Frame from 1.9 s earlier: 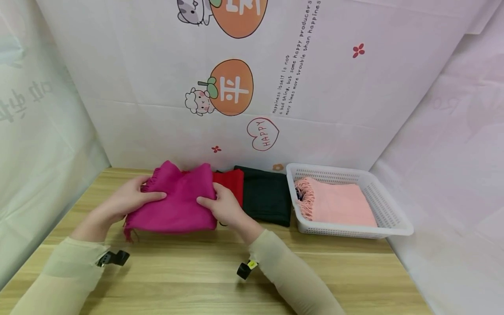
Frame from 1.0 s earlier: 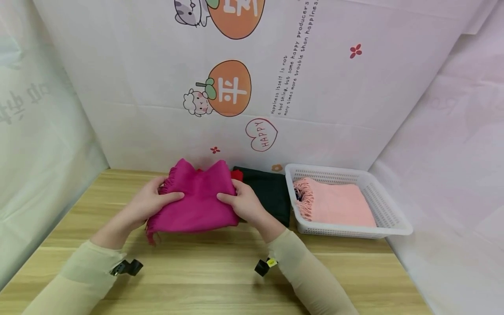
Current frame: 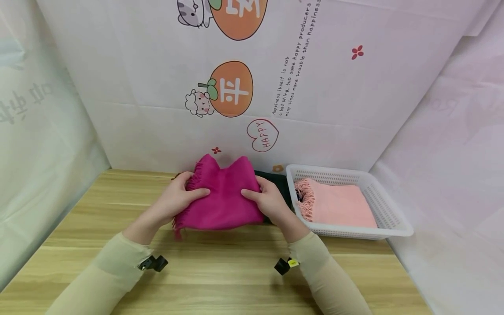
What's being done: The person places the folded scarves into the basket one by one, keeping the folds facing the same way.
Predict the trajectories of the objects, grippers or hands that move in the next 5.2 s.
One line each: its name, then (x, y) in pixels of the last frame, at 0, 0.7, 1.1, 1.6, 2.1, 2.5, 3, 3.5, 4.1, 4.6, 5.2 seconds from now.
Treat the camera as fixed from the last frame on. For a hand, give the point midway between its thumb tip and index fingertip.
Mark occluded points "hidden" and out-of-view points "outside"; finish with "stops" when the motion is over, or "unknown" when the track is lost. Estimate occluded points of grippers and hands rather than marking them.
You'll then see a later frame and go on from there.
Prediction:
magenta fringed scarf: (224, 197) (243, 191) (255, 190) (272, 189) (289, 187) (303, 187) (318, 186) (325, 186) (334, 190) (340, 191) (346, 199)
left hand: (210, 186) (230, 179) (240, 178) (257, 178) (273, 177) (286, 177) (299, 178) (304, 177) (313, 181) (317, 180) (321, 190)
right hand: (247, 186) (266, 181) (279, 181) (295, 180) (312, 177) (325, 177) (341, 176) (348, 174) (361, 177) (369, 177) (372, 189)

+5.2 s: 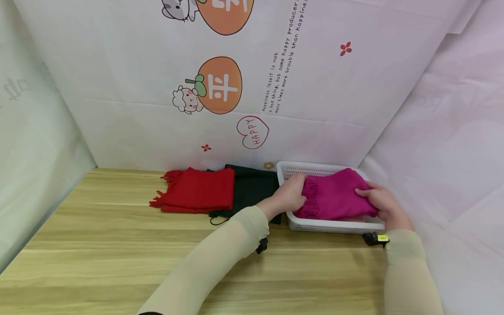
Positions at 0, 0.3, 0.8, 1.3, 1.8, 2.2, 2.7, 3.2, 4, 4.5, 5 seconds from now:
left hand: (311, 187) (310, 192) (307, 197) (305, 195) (283, 183) (259, 180) (231, 178) (208, 173) (187, 171) (175, 168) (174, 173)
right hand: (361, 184) (364, 189) (360, 189) (348, 185) (334, 177) (322, 173) (305, 173) (288, 174) (269, 174) (256, 174) (245, 177)

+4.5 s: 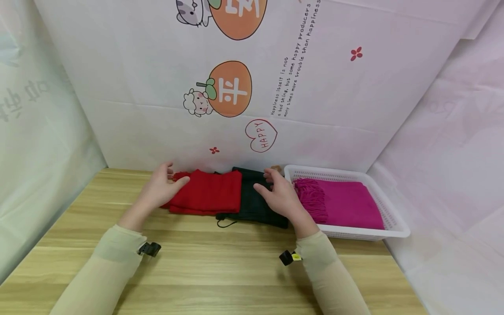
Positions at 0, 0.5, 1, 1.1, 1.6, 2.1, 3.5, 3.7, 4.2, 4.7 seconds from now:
left hand: (185, 169) (183, 174) (189, 180) (189, 180) (189, 192) (191, 186) stops
right hand: (264, 177) (253, 179) (247, 182) (246, 183) (242, 185) (241, 185) (236, 189) (234, 191) stops

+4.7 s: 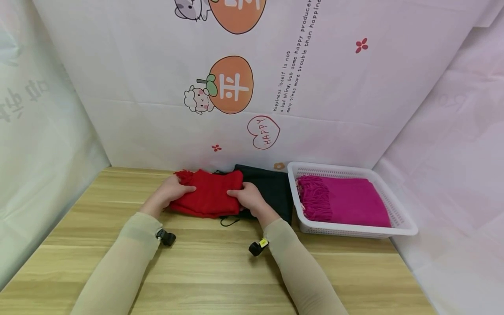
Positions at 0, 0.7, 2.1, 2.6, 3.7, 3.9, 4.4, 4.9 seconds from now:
red fringed scarf: (208, 193) (210, 192) (219, 179) (227, 176) (250, 180) (255, 180) (267, 182) (281, 183)
left hand: (195, 184) (196, 184) (202, 171) (209, 168) (230, 170) (234, 171) (248, 173) (263, 177)
right hand: (235, 190) (237, 187) (248, 172) (258, 166) (281, 169) (285, 169) (297, 172) (312, 174)

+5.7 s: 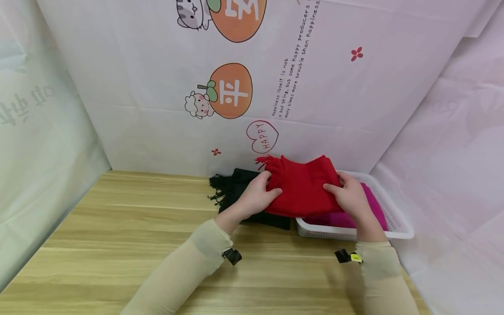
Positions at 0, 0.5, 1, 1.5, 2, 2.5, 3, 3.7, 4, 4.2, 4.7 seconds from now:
red fringed scarf: (301, 187) (315, 188) (330, 188) (340, 187) (342, 192) (343, 196) (341, 199) (339, 201) (339, 201) (338, 201) (335, 198)
left hand: (284, 184) (297, 184) (311, 184) (322, 183) (324, 187) (327, 189) (324, 191) (329, 200) (326, 205) (326, 206) (326, 201)
right hand: (332, 178) (345, 179) (360, 178) (369, 178) (371, 181) (373, 184) (371, 189) (369, 194) (369, 197) (369, 198) (361, 187)

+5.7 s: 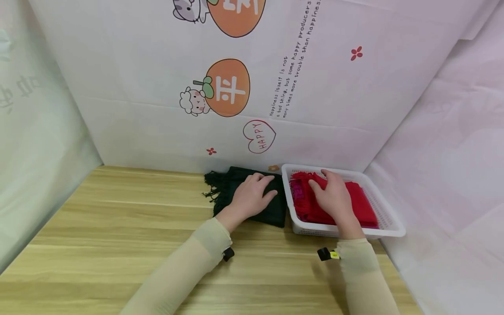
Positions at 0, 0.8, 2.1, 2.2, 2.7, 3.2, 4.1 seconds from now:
dark green fringed scarf: (247, 196) (247, 196) (247, 196) (247, 196) (247, 194) (247, 195) (237, 201)
left hand: (280, 185) (245, 177) (231, 183) (231, 184) (235, 190) (238, 195) (224, 203)
right hand: (321, 176) (289, 177) (261, 190) (260, 192) (265, 199) (263, 202) (252, 208)

